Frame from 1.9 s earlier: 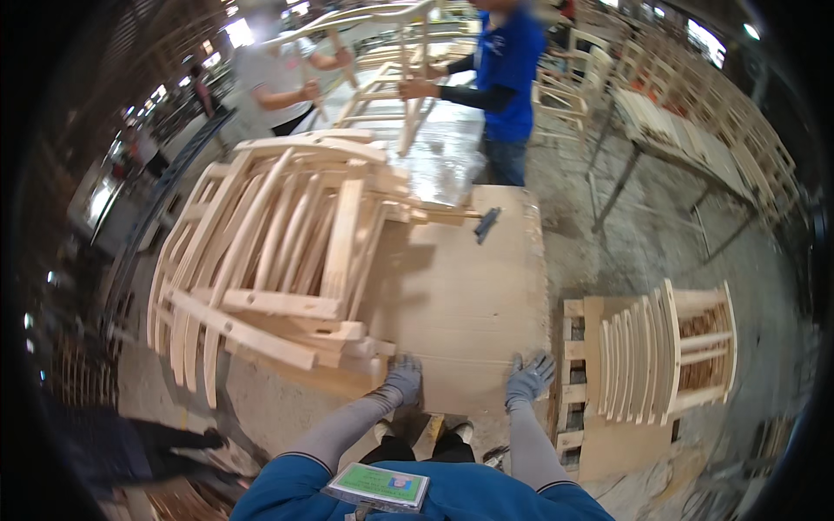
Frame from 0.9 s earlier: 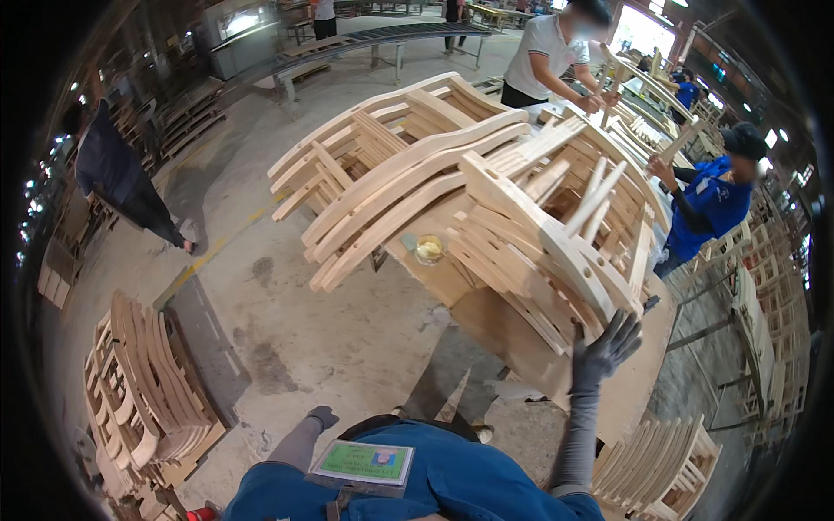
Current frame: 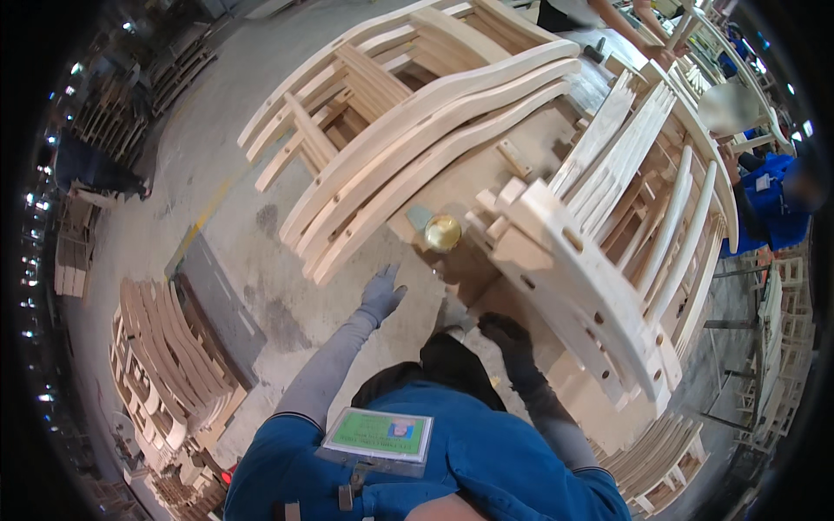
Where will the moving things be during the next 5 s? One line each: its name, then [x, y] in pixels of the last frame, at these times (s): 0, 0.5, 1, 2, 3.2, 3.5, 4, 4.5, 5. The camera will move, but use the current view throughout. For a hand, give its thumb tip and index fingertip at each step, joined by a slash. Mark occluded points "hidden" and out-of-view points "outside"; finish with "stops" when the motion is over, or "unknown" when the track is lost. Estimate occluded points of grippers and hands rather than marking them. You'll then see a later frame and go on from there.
glue cup with flat gray-green handle: [440, 232] [446, 230] [439, 243] [390, 150] [697, 308] [696, 307] [680, 297] [672, 295] [688, 308]
thin wooden glue brush: hidden hidden [496, 338] [683, 415] [721, 330] [717, 372] [709, 404] [712, 400] [743, 406]
left hand: [403, 288]/[398, 263] [416, 233]/[422, 214] [418, 270]/[415, 258] [356, 154]/[383, 148] [655, 285]/[665, 281] [657, 280]/[667, 278] [624, 282]/[647, 254] [615, 267]/[635, 248] [647, 275]/[658, 267]
right hand: [491, 331]/[487, 318] [485, 275]/[481, 266] [515, 363]/[513, 358] [672, 457]/[682, 447] [731, 342]/[724, 327] [731, 380]/[725, 373] [686, 388]/[689, 392] [688, 383]/[690, 390] [719, 398]/[730, 392]

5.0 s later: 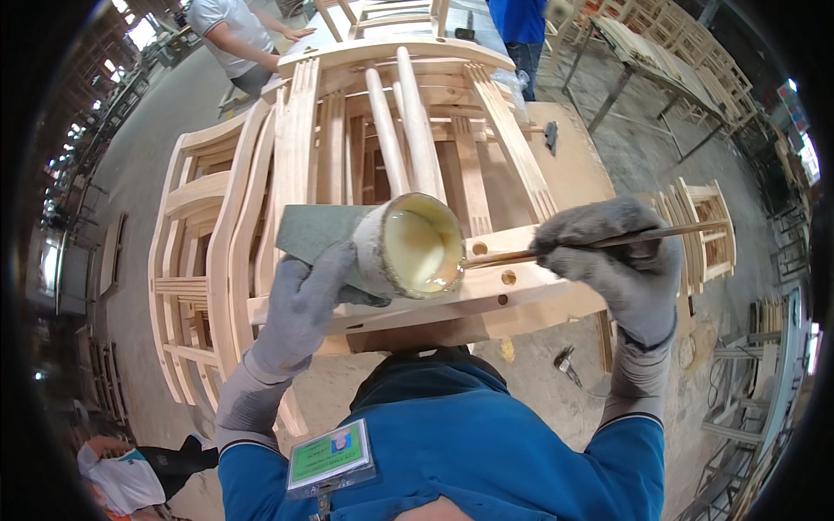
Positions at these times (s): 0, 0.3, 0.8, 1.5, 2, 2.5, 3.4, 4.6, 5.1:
glue cup with flat gray-green handle: [405, 247] [405, 235] [348, 179] [265, 216] [261, 185] [264, 157] [226, 170] [209, 181] [255, 208]
thin wooden glue brush: [593, 244] [526, 183] [470, 32] [453, 7] [462, 4] [319, 90] [353, 9] [290, 19] [322, 115]
left hand: [353, 269]/[366, 241] [345, 244]/[375, 231] [317, 215]/[315, 184] [217, 245]/[236, 225] [226, 208]/[245, 188] [224, 165]/[254, 157] [202, 187]/[219, 176] [187, 198]/[204, 184] [208, 226]/[238, 206]
right hand: [555, 263]/[568, 237] [525, 184]/[525, 173] [471, 23]/[458, 30] [438, 8]/[447, 11] [455, 2]/[454, 3] [312, 102]/[310, 92] outside/[352, 7] [285, 18]/[295, 18] [329, 104]/[323, 99]

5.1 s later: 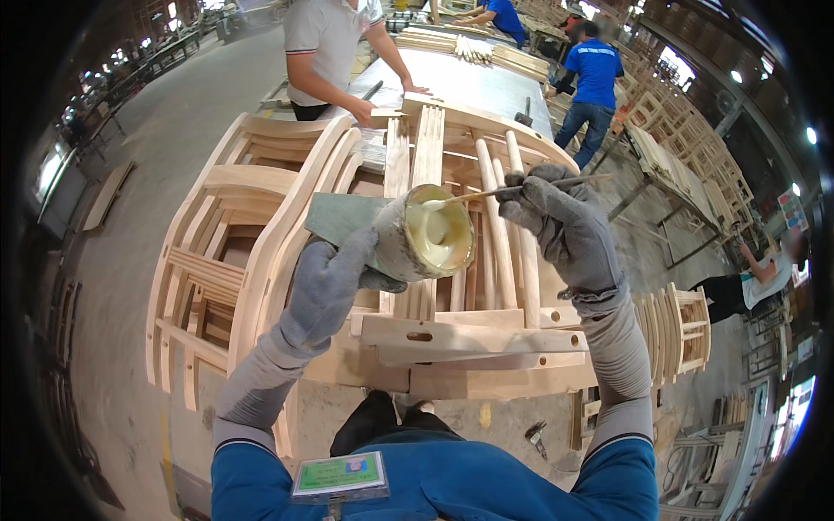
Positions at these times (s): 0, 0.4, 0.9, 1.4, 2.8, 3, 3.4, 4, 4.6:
glue cup with flat gray-green handle: [424, 233] [421, 271] [306, 295] [287, 310] [197, 467] [171, 456] [172, 450] stops
thin wooden glue brush: [524, 188] [532, 250] [508, 321] [470, 310] [212, 477] [207, 493] [200, 474] [240, 384] [225, 382]
left hand: [367, 229]/[391, 221] [370, 290]/[387, 268] [260, 319]/[283, 298] [239, 327]/[264, 309] [180, 474]/[181, 465] [166, 473]/[164, 463] [162, 466]/[159, 452] [167, 460]/[170, 447] [163, 463]/[166, 450]
right hand: [539, 185]/[525, 175] [569, 244]/[548, 244] [521, 310]/[519, 311] [433, 319]/[453, 315] [215, 483]/[202, 473] [221, 506]/[209, 501] [204, 481]/[204, 474] [234, 383]/[238, 380] [216, 384]/[225, 385]

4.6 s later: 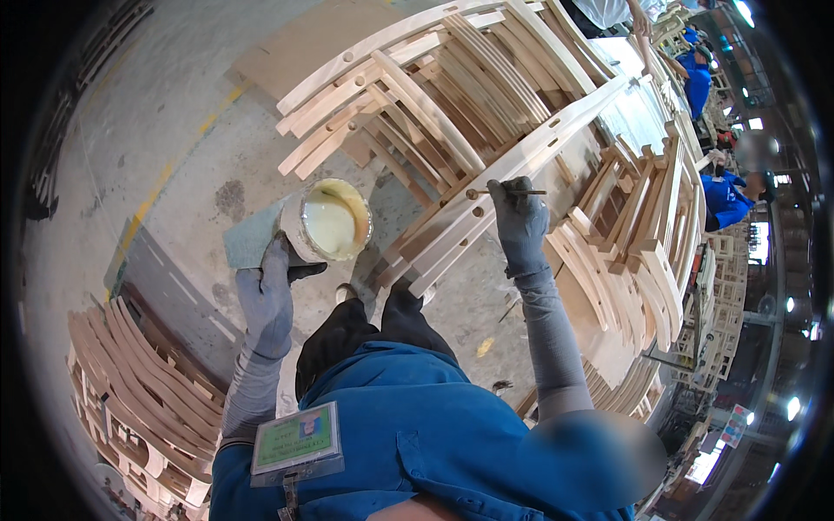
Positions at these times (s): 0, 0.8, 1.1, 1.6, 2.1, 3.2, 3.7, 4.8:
glue cup with flat gray-green handle: [323, 223] [325, 217] [355, 214] [358, 188] [332, 183] [291, 218] [306, 142] [388, 98]
thin wooden glue brush: [511, 193] [519, 203] [498, 268] [495, 237] [390, 17] [325, 28] [422, 8] [507, 4]
left hand: [275, 243]/[289, 221] [275, 238]/[286, 214] [295, 240]/[297, 212] [293, 224]/[297, 192] [304, 223]/[309, 211] [287, 266]/[270, 255] [287, 177]/[281, 162] [346, 121]/[357, 113]
right hand: [490, 184]/[497, 193] [503, 201]/[509, 197] [457, 268]/[468, 254] [485, 247]/[496, 229] [375, 16]/[381, 18] [319, 39]/[331, 32] [401, 22]/[394, 19] outside

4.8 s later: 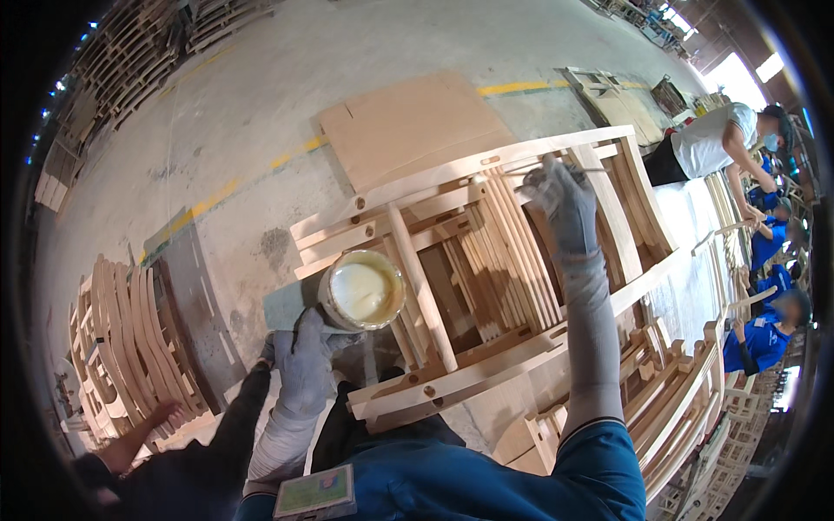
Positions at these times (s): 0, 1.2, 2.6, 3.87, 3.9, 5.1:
glue cup with flat gray-green handle: [360, 292] [335, 305] [476, 414] outside outside [418, 375]
thin wooden glue brush: [547, 176] [511, 147] outside outside outside [474, 464]
left hand: [306, 312]/[325, 300] [297, 330]/[306, 315] [513, 442]/[543, 420] outside outside [384, 339]/[402, 336]
right hand: [549, 163]/[539, 163] [495, 147]/[505, 150] outside outside outside [453, 439]/[468, 442]

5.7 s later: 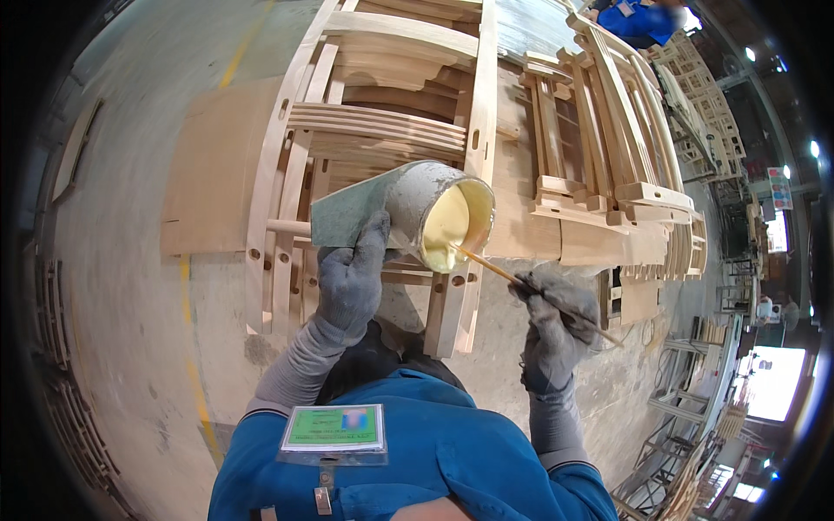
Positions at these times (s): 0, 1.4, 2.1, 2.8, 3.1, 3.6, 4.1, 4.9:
glue cup with flat gray-green handle: [438, 216] [328, 209] [336, 203] [395, 185] [413, 193] [364, 201] [348, 204] [363, 199]
thin wooden glue brush: [537, 294] [484, 105] [477, 127] [466, 285] [497, 277] [506, 119] [484, 111] [517, 180]
left hand: [376, 227]/[382, 207] [283, 221]/[289, 210] [289, 216]/[298, 206] [343, 205]/[344, 185] [358, 212]/[354, 192] [318, 214]/[323, 200] [300, 221]/[303, 206] [309, 222]/[324, 201]
right hand: [535, 309]/[549, 300] [469, 112]/[481, 110] [475, 135]/[482, 135] [456, 289]/[462, 285] [483, 282]/[491, 272] [500, 109]/[508, 116] [472, 112]/[481, 110] [507, 179]/[504, 174]

